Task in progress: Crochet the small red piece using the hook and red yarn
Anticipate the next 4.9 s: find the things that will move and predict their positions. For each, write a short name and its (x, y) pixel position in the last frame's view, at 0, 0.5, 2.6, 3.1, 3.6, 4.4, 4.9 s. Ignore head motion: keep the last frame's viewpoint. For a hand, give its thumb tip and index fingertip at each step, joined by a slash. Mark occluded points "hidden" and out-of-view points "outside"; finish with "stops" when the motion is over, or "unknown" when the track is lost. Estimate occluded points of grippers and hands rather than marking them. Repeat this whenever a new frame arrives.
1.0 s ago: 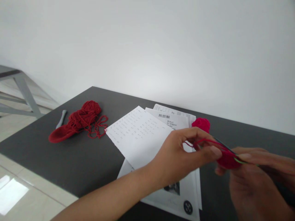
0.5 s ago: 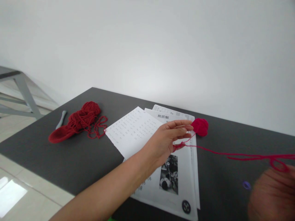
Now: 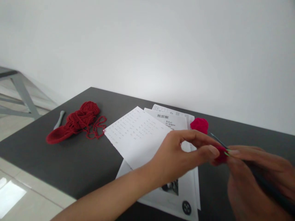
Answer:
small red crochet piece: (220, 155) (224, 159) (217, 158) (215, 159) (215, 156) (214, 157) (213, 158)
dark blue crochet hook: (260, 179) (264, 175) hidden hidden hidden (250, 170) (250, 170)
left hand: (231, 153)/(228, 153) (233, 160)/(226, 158) (230, 157)/(217, 155) (228, 160)/(213, 156) (228, 159)/(216, 155) (226, 159)/(211, 154) (227, 159)/(213, 156)

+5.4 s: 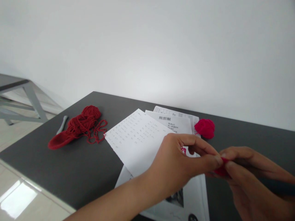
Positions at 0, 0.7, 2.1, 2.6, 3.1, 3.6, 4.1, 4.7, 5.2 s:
left hand: (234, 166)/(225, 166) (230, 164)/(231, 166) (226, 171)/(216, 155) (226, 165)/(212, 156) (238, 172)/(208, 156) (235, 180)/(213, 150) (230, 170)/(211, 157) (239, 171)/(206, 154) (240, 171)/(205, 154)
right hand: (218, 159)/(218, 158) (220, 161)/(223, 157) (223, 157)/(225, 158) (220, 156)/(221, 157) (222, 158)/(223, 158) (223, 157)/(222, 158) (223, 154)/(220, 154) (226, 154)/(223, 155) (226, 154)/(223, 155)

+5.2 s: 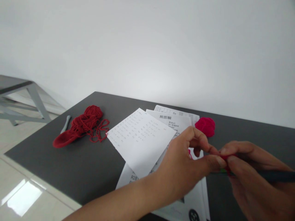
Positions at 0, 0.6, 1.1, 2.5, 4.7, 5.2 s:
small red crochet piece: (225, 161) (224, 160) (222, 160) (219, 164) (218, 160) (219, 158)
dark blue crochet hook: (269, 176) (269, 177) (269, 176) (262, 169) (264, 165) (264, 165)
left hand: (240, 166)/(206, 150) (239, 171)/(209, 151) (239, 174)/(210, 151) (225, 167)/(210, 150) (235, 181)/(213, 152) (230, 171)/(209, 150)
right hand: (226, 151)/(224, 152) (221, 153)/(220, 153) (223, 157)/(222, 157) (220, 152)/(218, 151) (215, 156)/(216, 158) (218, 150)/(217, 151)

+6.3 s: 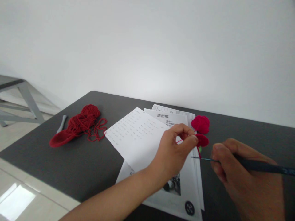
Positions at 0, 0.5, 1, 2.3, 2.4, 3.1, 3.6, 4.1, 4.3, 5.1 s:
small red crochet piece: (201, 141) (186, 128) (198, 135) (200, 141) (203, 142) (204, 145) (206, 149) (204, 149) (205, 151) (208, 154)
dark blue crochet hook: (254, 166) (253, 160) (252, 155) (247, 152) (247, 152) (249, 153) (250, 149) (247, 150) (248, 150) (251, 147)
left hand: (196, 135)/(193, 140) (183, 127)/(181, 131) (196, 134)/(190, 140) (199, 137)/(197, 141) (201, 140)/(200, 143) (199, 142)/(200, 140) (203, 143)/(201, 151) (201, 144)/(198, 151) (201, 146)/(198, 153) (206, 149)/(202, 156)

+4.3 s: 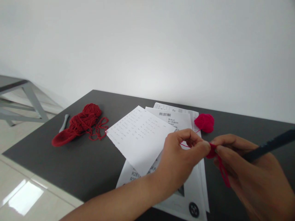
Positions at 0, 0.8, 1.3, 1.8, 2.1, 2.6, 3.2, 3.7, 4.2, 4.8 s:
dark blue crochet hook: (261, 151) (265, 147) (266, 147) (267, 148) (268, 148) (263, 151) (262, 155) (261, 153) (261, 155) (261, 157)
left hand: (207, 146)/(204, 153) (213, 149)/(209, 156) (212, 147)/(209, 154) (218, 149)/(213, 154) (212, 147)/(212, 152) (209, 148)/(210, 151) (209, 146)/(211, 151) (206, 149)/(210, 152) (208, 147)/(211, 151) (204, 146)/(209, 149)

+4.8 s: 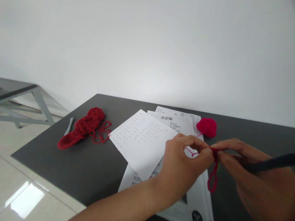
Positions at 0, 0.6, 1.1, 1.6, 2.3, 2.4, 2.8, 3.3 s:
dark blue crochet hook: (266, 165) hidden hidden (263, 160) (262, 156) (262, 155) (260, 158) (262, 156)
left hand: (207, 152)/(213, 155) (211, 153)/(215, 158) (206, 149)/(213, 159) (206, 149)/(211, 159) (212, 153)/(214, 160) stops

